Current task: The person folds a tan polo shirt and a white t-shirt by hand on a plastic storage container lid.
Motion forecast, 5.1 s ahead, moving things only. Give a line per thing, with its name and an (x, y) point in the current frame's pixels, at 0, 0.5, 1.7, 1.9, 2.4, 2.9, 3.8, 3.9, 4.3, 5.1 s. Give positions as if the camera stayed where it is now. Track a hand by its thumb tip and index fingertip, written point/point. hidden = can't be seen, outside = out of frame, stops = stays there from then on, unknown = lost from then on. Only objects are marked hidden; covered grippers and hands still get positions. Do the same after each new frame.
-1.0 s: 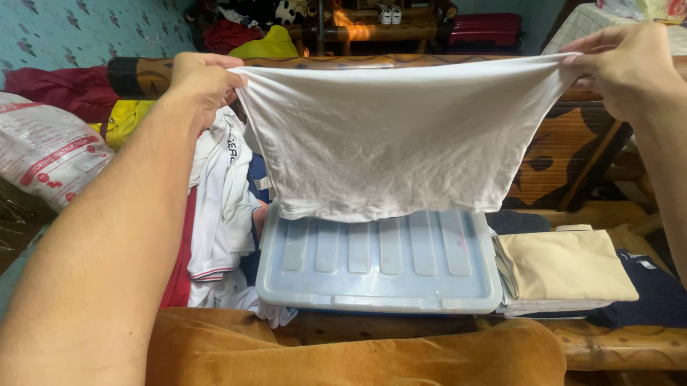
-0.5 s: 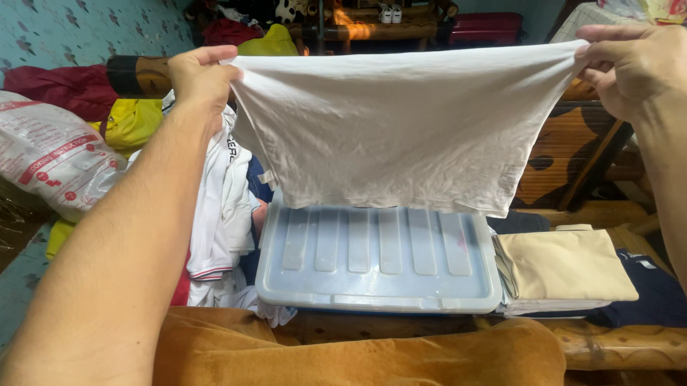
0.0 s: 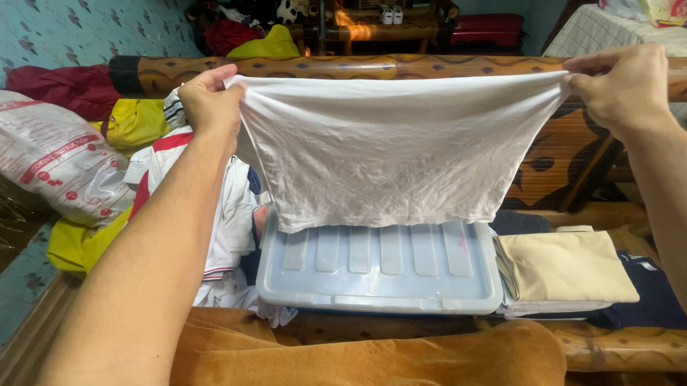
white V-neck t-shirt: (389, 150) (394, 164) (389, 111) (387, 113) (378, 213) (378, 230) (377, 238) stops
left hand: (242, 87)/(235, 69) (247, 114)/(244, 115) (251, 42)/(244, 39) (233, 69)/(233, 79) (279, 246)/(282, 241) (275, 278)/(279, 272) (332, 246)/(333, 240) (354, 248)/(353, 230) (381, 258)/(360, 226) (361, 243)/(328, 218)
right hand: (571, 77)/(574, 66) (560, 95)/(561, 95) (569, 52)/(566, 51) (567, 84)/(566, 82) (494, 255)/(494, 250) (507, 283)/(506, 280) (448, 263)/(450, 246) (419, 262)/(418, 237) (389, 253)/(401, 220) (423, 240)/(443, 211)

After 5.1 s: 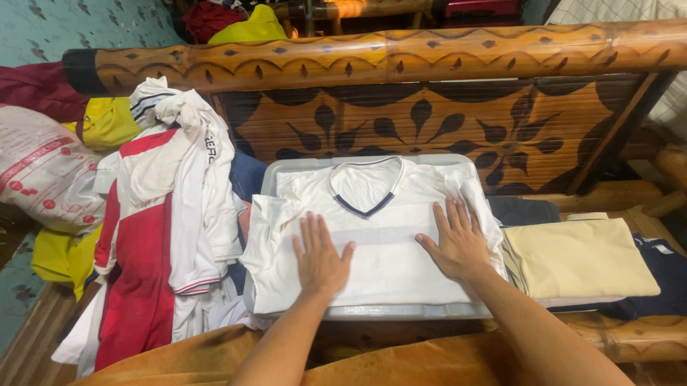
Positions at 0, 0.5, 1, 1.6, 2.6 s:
left hand: (352, 241)/(316, 215) (444, 246)/(425, 210) (459, 239)/(441, 203) (463, 231)/(438, 199) (449, 198)/(436, 175)
right hand: (419, 235)/(439, 202) (446, 226)/(451, 210) (463, 199)/(476, 181) (512, 204)/(511, 200) (499, 200)/(507, 201)

